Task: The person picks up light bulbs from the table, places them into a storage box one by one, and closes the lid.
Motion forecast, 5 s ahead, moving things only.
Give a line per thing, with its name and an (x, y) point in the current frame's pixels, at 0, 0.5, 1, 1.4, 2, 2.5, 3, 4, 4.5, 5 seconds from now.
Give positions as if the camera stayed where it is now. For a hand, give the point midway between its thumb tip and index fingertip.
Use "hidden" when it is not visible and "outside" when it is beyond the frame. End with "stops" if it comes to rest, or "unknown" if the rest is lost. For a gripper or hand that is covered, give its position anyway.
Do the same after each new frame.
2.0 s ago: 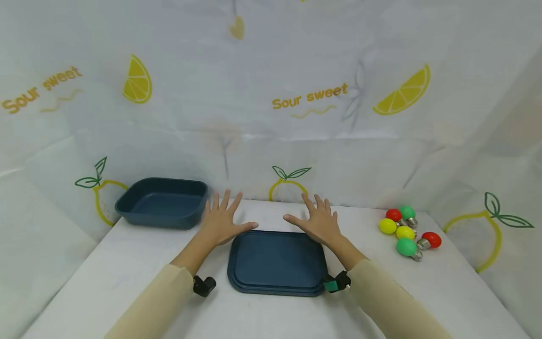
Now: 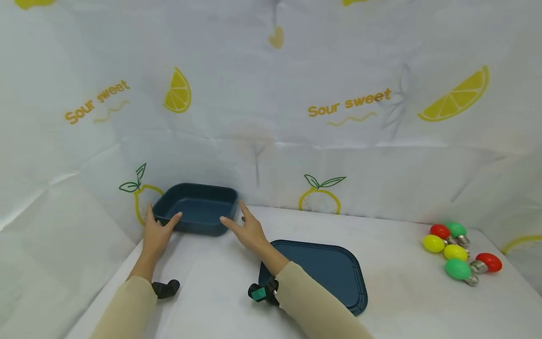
dark blue storage box: (196, 208) (199, 209) (207, 212) (216, 214) (231, 216) (244, 216) (260, 216) (296, 217) (311, 218) (311, 218)
left hand: (168, 208) (175, 212) (183, 215) (192, 217) (209, 218) (223, 218) (240, 217) (276, 217) (293, 218) (288, 217)
right hand: (238, 209) (233, 210) (244, 214) (254, 214) (271, 215) (284, 216) (300, 217) (338, 220) (357, 222) (357, 222)

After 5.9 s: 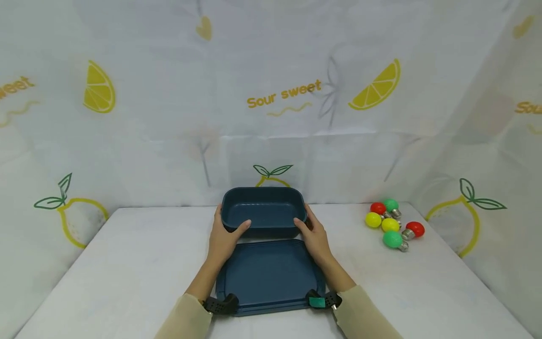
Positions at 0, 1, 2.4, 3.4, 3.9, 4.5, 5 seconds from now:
green light bulb: (394, 240) (394, 240) (391, 236) (372, 237) (364, 230) (324, 196) (305, 180)
right hand: (307, 211) (355, 211) (396, 226) (373, 233) (365, 227) (323, 194) (305, 177)

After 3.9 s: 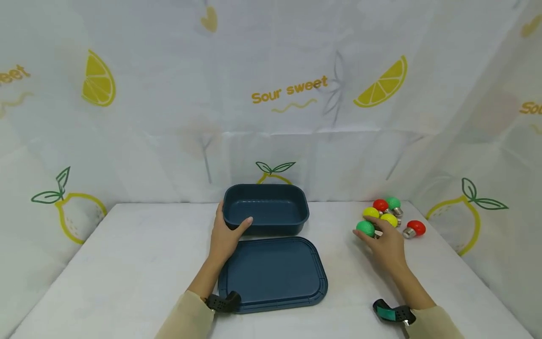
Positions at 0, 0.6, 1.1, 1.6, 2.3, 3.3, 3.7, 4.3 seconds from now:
green light bulb: (367, 229) (327, 194) (309, 178) (313, 188) (304, 197) (296, 204) (295, 205) (290, 220)
right hand: (367, 226) (327, 192) (309, 175) (313, 183) (304, 194) (299, 203) (298, 204) (306, 191)

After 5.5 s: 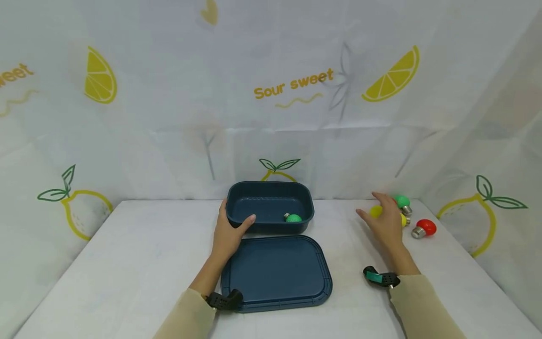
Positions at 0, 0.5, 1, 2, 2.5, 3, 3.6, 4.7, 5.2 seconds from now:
yellow light bulb: (376, 212) (374, 212) (366, 213) (345, 209) (316, 181) (306, 178) (300, 187) (296, 193) (296, 197)
right hand: (374, 202) (377, 208) (371, 211) (349, 205) (320, 176) (310, 173) (303, 185) (298, 193) (300, 194)

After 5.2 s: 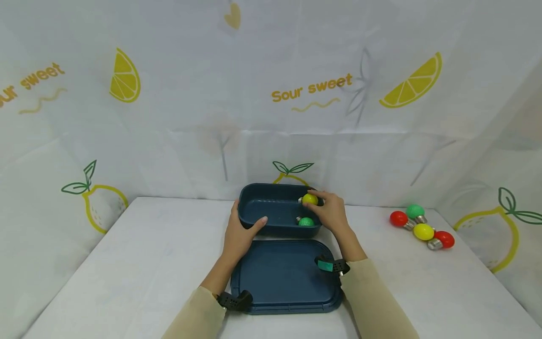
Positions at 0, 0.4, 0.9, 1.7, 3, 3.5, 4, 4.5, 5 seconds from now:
yellow light bulb: (309, 201) (308, 205) (309, 208) stops
right hand: (312, 198) (312, 204) (312, 206) (312, 205) (382, 201) (418, 212) (435, 224) (438, 233) (440, 235)

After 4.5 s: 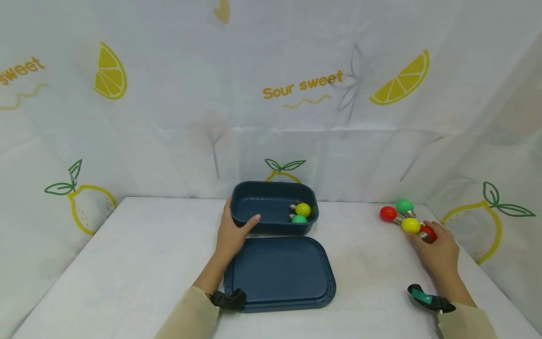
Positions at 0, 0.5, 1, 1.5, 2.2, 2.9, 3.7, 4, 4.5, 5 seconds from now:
red light bulb: (428, 234) (427, 234) (412, 223) (378, 204) (327, 181) (297, 182) (286, 197) (285, 199) (285, 203) (286, 204)
right hand: (427, 228) (428, 229) (411, 220) (377, 204) (325, 181) (293, 182) (285, 200) (285, 203) (284, 207) (287, 207)

